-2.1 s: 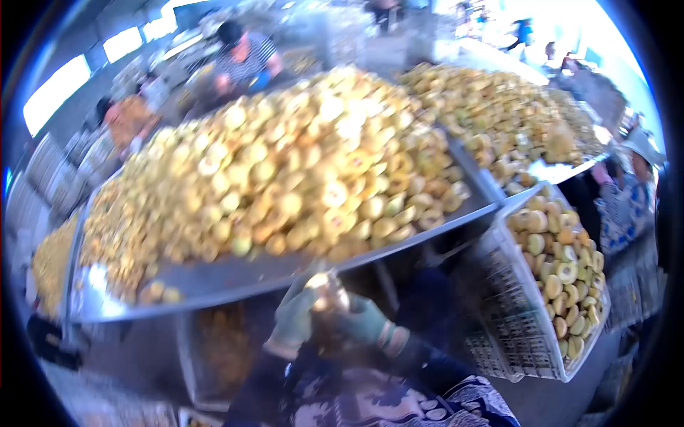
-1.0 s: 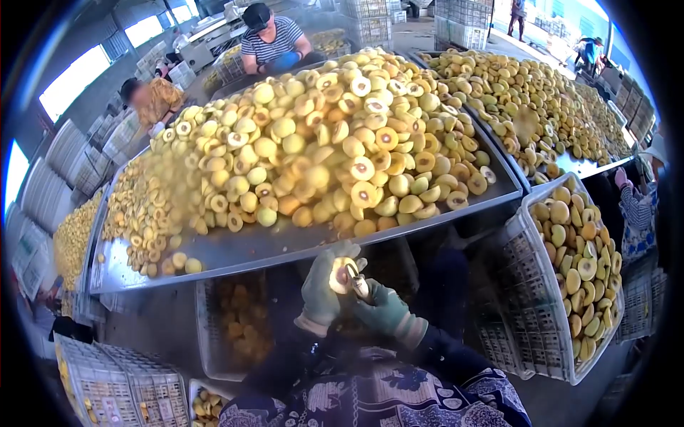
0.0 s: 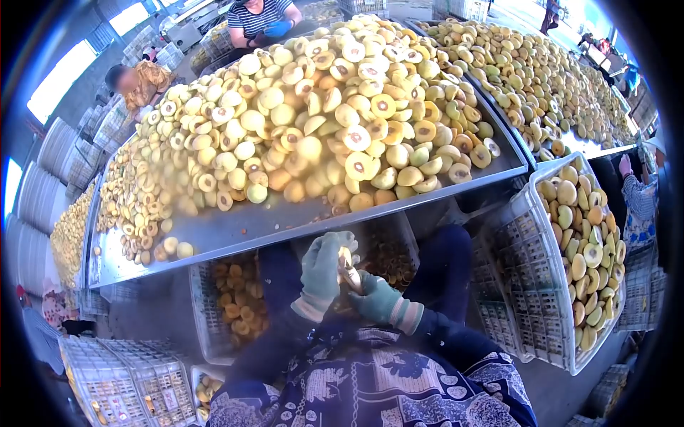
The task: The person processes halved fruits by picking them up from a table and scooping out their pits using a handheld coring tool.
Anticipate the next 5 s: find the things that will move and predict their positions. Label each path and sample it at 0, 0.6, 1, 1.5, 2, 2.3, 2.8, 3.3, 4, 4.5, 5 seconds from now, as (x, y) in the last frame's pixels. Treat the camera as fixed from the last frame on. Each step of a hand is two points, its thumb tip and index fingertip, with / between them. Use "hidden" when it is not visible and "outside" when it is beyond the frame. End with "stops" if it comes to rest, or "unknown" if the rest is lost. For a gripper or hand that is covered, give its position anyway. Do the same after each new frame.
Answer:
metal coring tool: (352, 274) (355, 279) (357, 278) (359, 258) (362, 251) (354, 251) (350, 249) (360, 258) (355, 271) (363, 252) (379, 245)
yellow peach half: (344, 259) (347, 262) (354, 260) (248, 250) hidden hidden hidden hidden hidden hidden hidden
yellow peach half: (294, 191) (294, 191) (294, 191) (294, 191) (295, 186) (296, 202) (303, 207) (353, 238) (350, 246) hidden hidden
left hand: (332, 235)/(344, 236) (338, 243)/(347, 237) (342, 237)/(357, 235) (236, 232)/(246, 229) (308, 198)/(296, 178) (305, 206)/(291, 191) (288, 200)/(306, 193) (336, 225)/(350, 214) (337, 229)/(342, 216) (242, 233)/(230, 223) (366, 173)/(350, 153)
right hand: (343, 292)/(344, 283) (343, 298)/(339, 294) (363, 295)/(353, 306) (355, 271)/(348, 285) (354, 267)/(347, 271) (345, 266)/(343, 273) (339, 263)/(338, 268) (353, 273)/(355, 266) (357, 288)/(348, 303) (351, 265)/(351, 271) (367, 254)/(365, 260)

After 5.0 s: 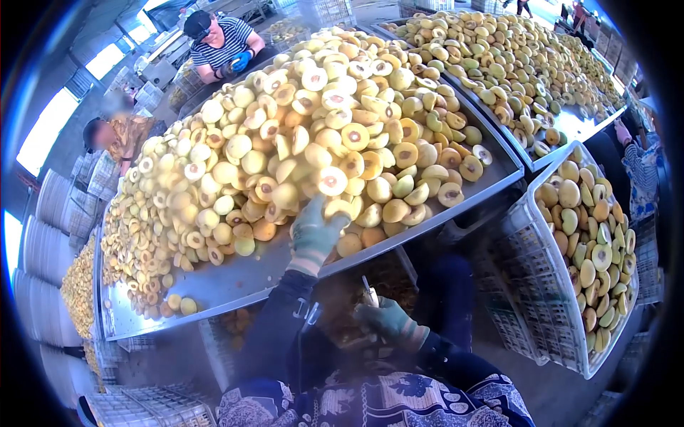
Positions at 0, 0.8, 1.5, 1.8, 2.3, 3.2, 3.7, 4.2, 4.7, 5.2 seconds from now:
metal coring tool: (370, 294) (355, 303) (356, 314) (356, 320) (358, 327) (352, 334) (348, 334) (350, 326) (350, 326) (353, 293)
yellow peach half: (337, 213) (336, 290) (346, 304) (347, 307) (353, 309) (346, 320) (344, 315) (337, 312) (324, 310) hidden
left hand: (347, 218)/(326, 198) (322, 282)/(331, 262) (327, 286)/(344, 278) (331, 289)/(344, 282) (340, 294)/(342, 284) (335, 294)/(353, 298) (335, 293)/(339, 291) (317, 290)/(341, 292) (299, 289)/(320, 287) (266, 270)/(257, 258)
right hand: (358, 305)/(357, 311) (349, 319)/(350, 307) (356, 335)/(351, 310) (352, 338)/(348, 324) (361, 342)/(352, 354) (354, 352)/(349, 357) (357, 347)/(350, 363) (349, 348)/(346, 353) (361, 341)/(366, 328) (347, 304)/(351, 308)

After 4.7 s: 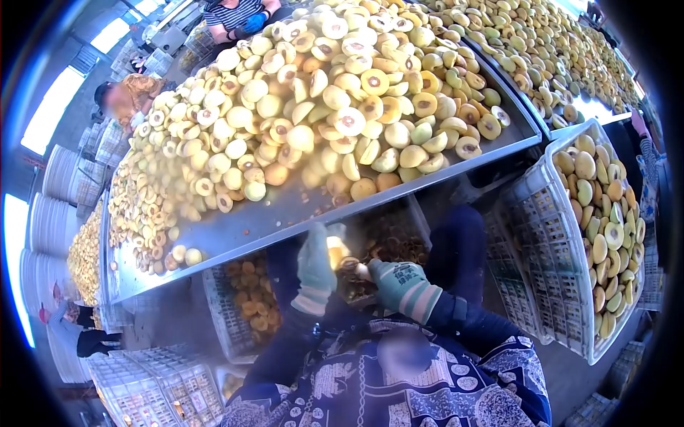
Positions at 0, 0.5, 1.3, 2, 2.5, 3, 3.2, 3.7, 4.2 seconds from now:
metal coring tool: (361, 271) (366, 238) (341, 235) (369, 236) (361, 258) (355, 267) (357, 271) (354, 275) (349, 280)
yellow peach half: hidden hidden (322, 217) (347, 243) (344, 247) (345, 254) (343, 257) stops
left hand: (311, 227)/(333, 228) (276, 209)/(268, 198) (301, 207)/(320, 194) (331, 226)/(350, 220) (326, 231)/(341, 216) (325, 233)/(341, 224) (329, 238)/(346, 230) (332, 245)/(341, 237) (327, 237)/(339, 234)
right hand: (372, 288)/(377, 275) (359, 248)/(363, 254) (331, 256)/(336, 249) (361, 251)/(363, 241) (350, 275)/(355, 264) (349, 284)/(350, 270) (350, 290)/(346, 279) (353, 296)/(349, 281) (345, 299)/(341, 303)

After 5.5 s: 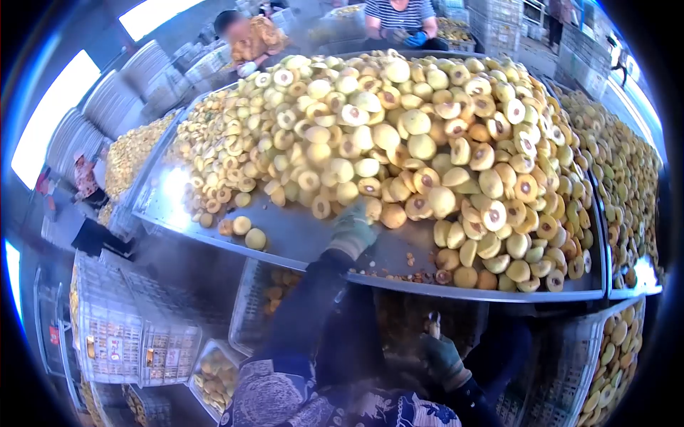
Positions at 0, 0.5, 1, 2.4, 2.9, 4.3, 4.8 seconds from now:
metal coring tool: (434, 326) (431, 324) (441, 347) (438, 366) (464, 366) (482, 328) (464, 334)
greenish-yellow peach half: (367, 209) (408, 294) (440, 331) (441, 340) (413, 316) hidden hidden
yellow peach half: (447, 259) (447, 259) (447, 259) (447, 259) (447, 259) (453, 265) (445, 327)
left hand: (378, 225)/(364, 204) (402, 270)/(422, 268) (439, 310)/(453, 304) (446, 322)/(453, 318) (413, 295)/(425, 293) (461, 269)/(459, 259) (452, 315)/(466, 309)
right hand: (421, 339)/(420, 341) (419, 338)/(424, 330) (430, 359)/(436, 350) (427, 384)/(416, 380) (457, 383)/(442, 393) (467, 338)/(460, 339) (456, 344)/(455, 332)

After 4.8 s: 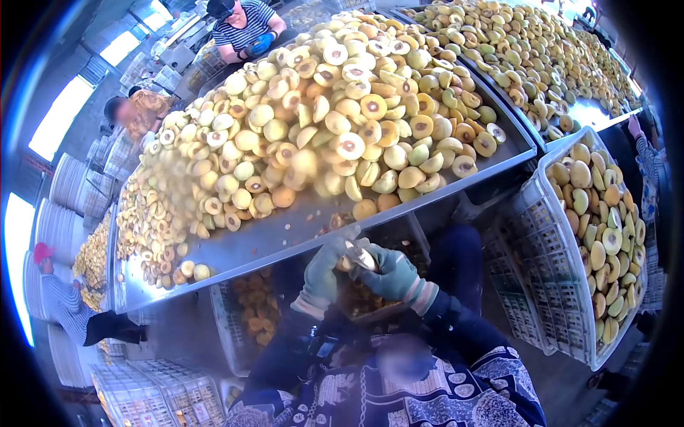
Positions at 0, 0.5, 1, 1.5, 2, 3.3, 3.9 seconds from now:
metal coring tool: (361, 256) (363, 276) (359, 286) (358, 295) (346, 293) (338, 252) (359, 265)
yellow peach half: (346, 259) (348, 268) (350, 274) (352, 278) (337, 270) hidden hidden
orange-yellow peach half: (283, 196) (283, 196) (283, 196) (283, 196) (283, 196) (296, 221) (345, 254)
left hand: (334, 244)/(354, 234) (328, 248)/(348, 236) (330, 248)/(350, 245) (340, 251)/(357, 254) (314, 247)/(334, 243) (293, 213)/(302, 208) (328, 239)/(347, 227)
right hand: (356, 268)/(354, 258) (361, 290)/(367, 280) (354, 301)/(362, 290) (357, 316)/(353, 318) (353, 312)/(343, 326) (328, 264)/(330, 267) (352, 283)/(358, 270)

